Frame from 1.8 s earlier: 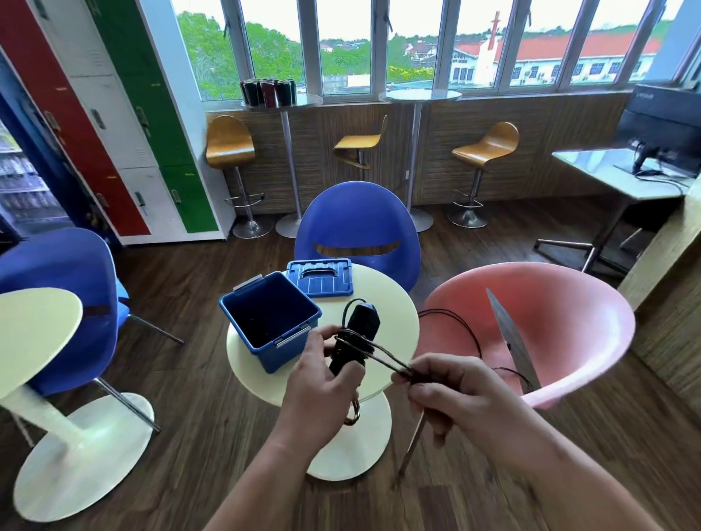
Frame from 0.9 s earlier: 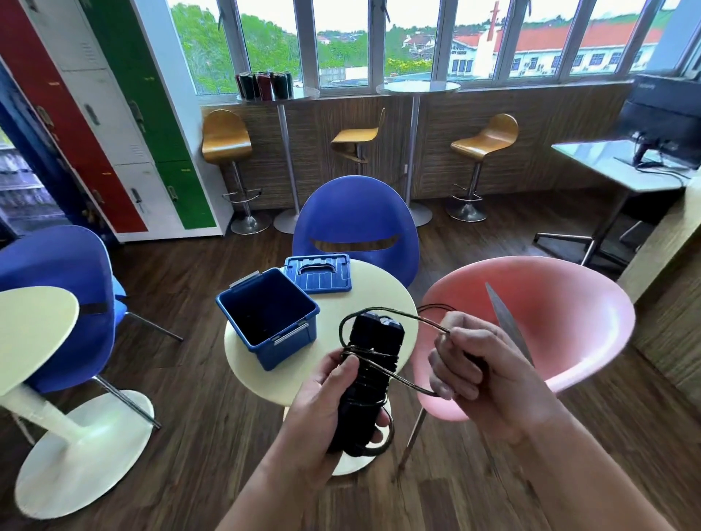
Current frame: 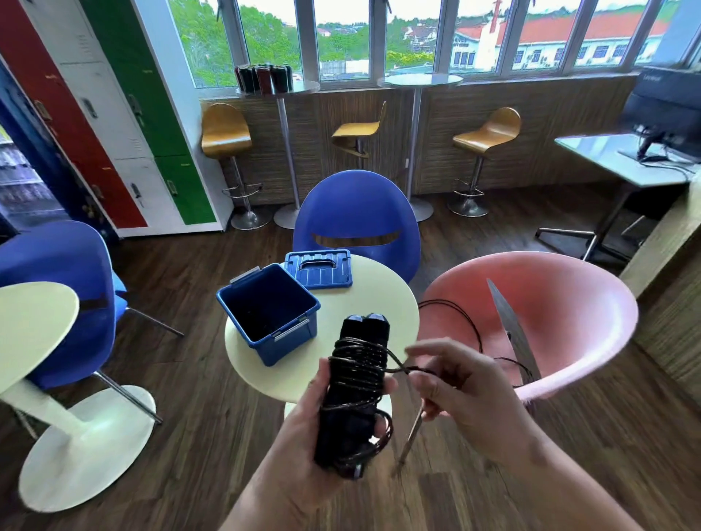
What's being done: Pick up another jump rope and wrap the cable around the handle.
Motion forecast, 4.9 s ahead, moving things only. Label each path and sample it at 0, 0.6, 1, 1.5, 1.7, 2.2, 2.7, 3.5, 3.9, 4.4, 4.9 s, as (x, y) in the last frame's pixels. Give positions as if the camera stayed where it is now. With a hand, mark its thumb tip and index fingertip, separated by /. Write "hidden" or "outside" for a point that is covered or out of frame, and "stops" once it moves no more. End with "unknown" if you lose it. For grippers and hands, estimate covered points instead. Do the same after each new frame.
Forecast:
black jump rope: (353, 392) (341, 380) (344, 372) (352, 396) (359, 406) (357, 394) (351, 388) (346, 373) (351, 376) (352, 387) (359, 390)
left hand: (334, 361)/(393, 382) (332, 354)/(358, 364) (352, 368)/(351, 348) (351, 383)/(358, 370) (356, 396)/(368, 376) (361, 391)/(360, 369) (341, 372)/(359, 376) (340, 361)/(344, 347) (346, 362)/(352, 350) (348, 369)/(359, 364) (363, 374)/(371, 372)
right hand: (411, 381)/(410, 366) (404, 389)/(407, 401) (406, 402)/(382, 393) (413, 372)/(443, 415) (427, 354)/(430, 387) (414, 375)/(411, 385) (395, 394)/(386, 397) (387, 355)/(383, 364) (373, 351)/(375, 366) (359, 367)/(371, 377) (374, 370)/(388, 386)

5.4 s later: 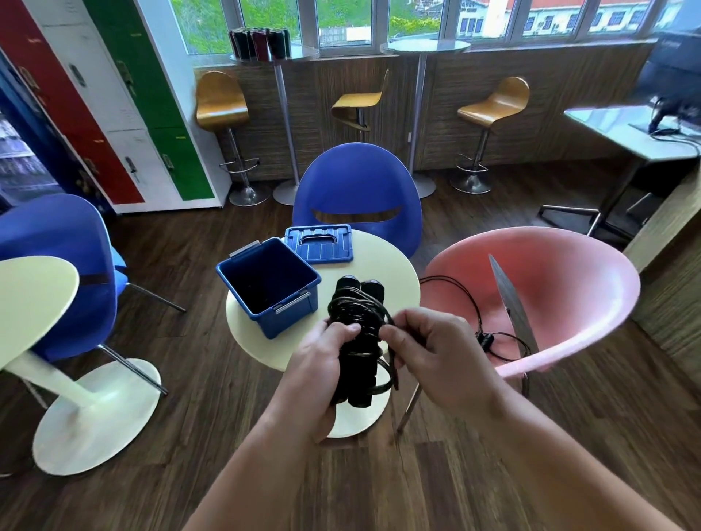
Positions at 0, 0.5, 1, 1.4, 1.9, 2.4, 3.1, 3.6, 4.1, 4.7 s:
black jump rope: (357, 339) (350, 341) (340, 331) (351, 357) (382, 371) (376, 395) (368, 367) (370, 352) (382, 352) (386, 352)
left hand: (356, 328)/(366, 328) (347, 330)/(358, 334) (339, 306)/(352, 316) (349, 328)/(367, 349) (388, 369)/(390, 351) (376, 389)/(390, 367) (368, 353)/(390, 360) (351, 342)/(375, 342) (373, 328)/(387, 321) (366, 326)/(391, 328)
right hand: (384, 331)/(393, 351) (376, 344)/(383, 356) (372, 348)/(384, 375) (419, 311)/(425, 325) (424, 281)/(446, 308) (404, 329)/(410, 339) (391, 345)/(389, 347) (410, 358)/(379, 336) (386, 360)/(381, 327) (395, 359)/(399, 310)

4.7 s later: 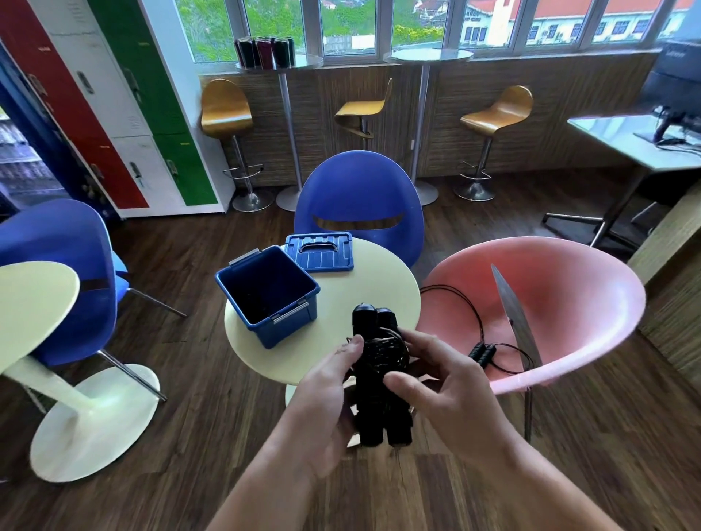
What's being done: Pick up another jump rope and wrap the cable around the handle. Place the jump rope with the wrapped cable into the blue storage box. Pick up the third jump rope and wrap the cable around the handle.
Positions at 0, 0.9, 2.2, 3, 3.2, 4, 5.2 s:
black jump rope: (380, 372) (376, 352) (266, 277) (260, 285) (256, 270) hidden hidden
left hand: (361, 344)/(386, 346) (352, 361)/(361, 350) (251, 300)/(255, 297) (253, 296)/(255, 294) (257, 280)/(259, 277) (432, 300)/(433, 295) (472, 337)/(466, 335)
right hand: (389, 379)/(395, 327) (378, 366)/(375, 330) (271, 285)/(277, 272) (266, 289)/(274, 269) (268, 274)/(274, 255) (469, 316)/(473, 306) (491, 337)/(496, 342)

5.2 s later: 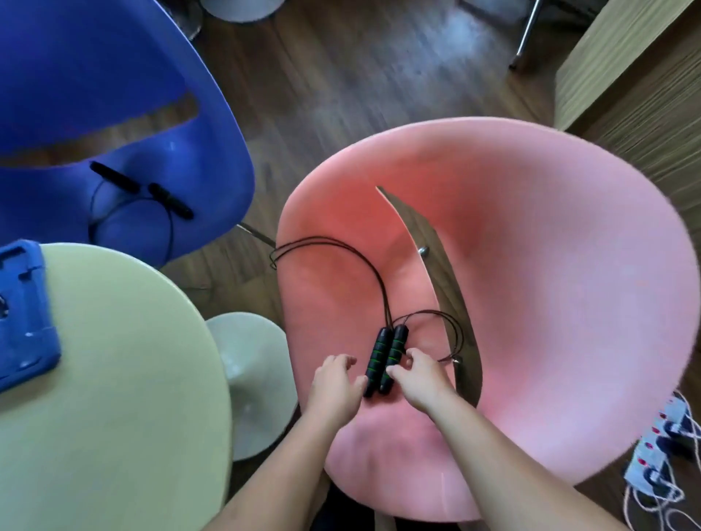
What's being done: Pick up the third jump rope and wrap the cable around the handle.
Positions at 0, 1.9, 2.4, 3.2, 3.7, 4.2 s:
black jump rope with green-striped handles: (386, 359) outside hidden hidden hidden hidden

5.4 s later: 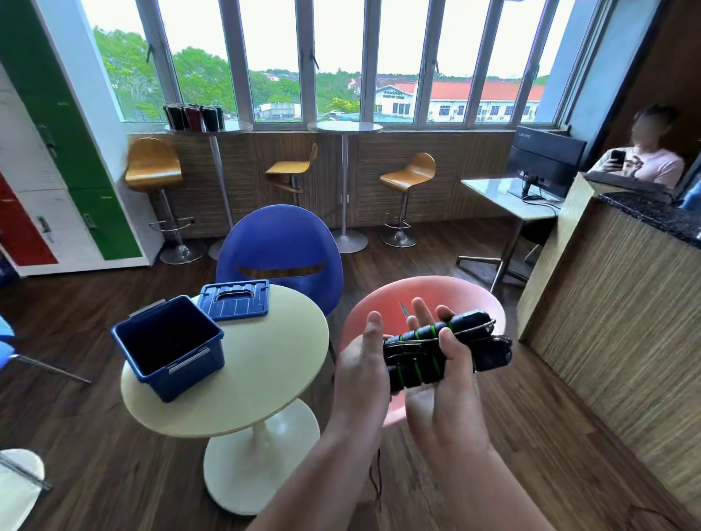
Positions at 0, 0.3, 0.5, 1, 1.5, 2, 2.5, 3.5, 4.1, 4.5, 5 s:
black jump rope with green-striped handles: (440, 350) (447, 352) (447, 357) (435, 358) (381, 363) (368, 385) (379, 351) (365, 343) (367, 425) (337, 349) (361, 334)
left hand: (377, 314)/(399, 344) (409, 350)/(407, 356) (398, 349)/(408, 361) (388, 319)/(389, 348) (338, 316)/(332, 343) (336, 335)/(327, 355) (332, 306)/(326, 338) (319, 301)/(320, 324) (352, 344)/(337, 361) (322, 304)/(310, 320) (313, 292)/(315, 314)
right hand: (441, 334)/(437, 311) (459, 331)/(450, 310) (449, 337)/(442, 318) (437, 341)/(419, 315) (405, 408)/(419, 421) (387, 324)/(399, 351) (356, 438)/(369, 464) (340, 402)/(331, 423) (393, 365)/(397, 382) (354, 346)/(354, 365) (339, 376)/(325, 389)

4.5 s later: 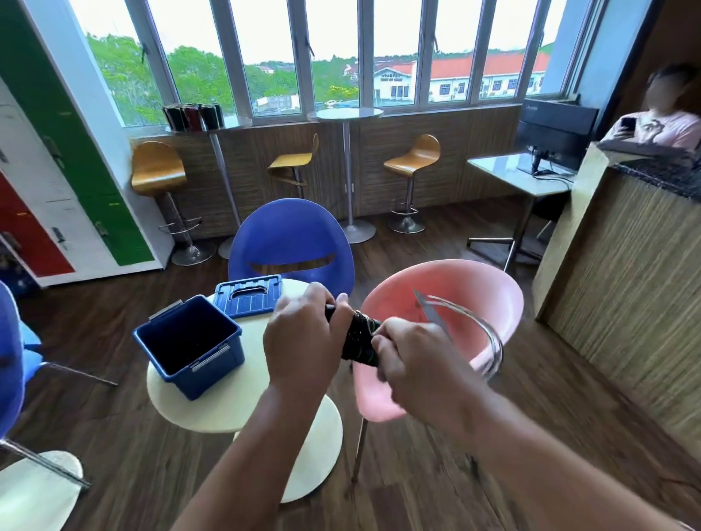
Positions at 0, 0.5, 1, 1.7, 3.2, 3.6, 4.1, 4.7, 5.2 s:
black jump rope with green-striped handles: (359, 337) (383, 320) (389, 399) (376, 324) (352, 324) (364, 319) (376, 317) (386, 373) (406, 404)
left hand: (341, 293)/(330, 310) (332, 282)/(335, 303) (370, 328)/(359, 340) (331, 284)/(331, 301) (303, 287)/(305, 305) (325, 291)/(326, 305) (375, 351)/(361, 299) (369, 413)/(359, 347) (385, 440)/(378, 376)
right hand: (377, 334)/(378, 352) (364, 364)/(351, 377) (402, 352)/(416, 370) (362, 361)/(376, 372) (360, 351)/(364, 369) (375, 336)/(372, 353) (383, 345)/(379, 368) (422, 345)/(429, 348) (389, 335)/(405, 340)

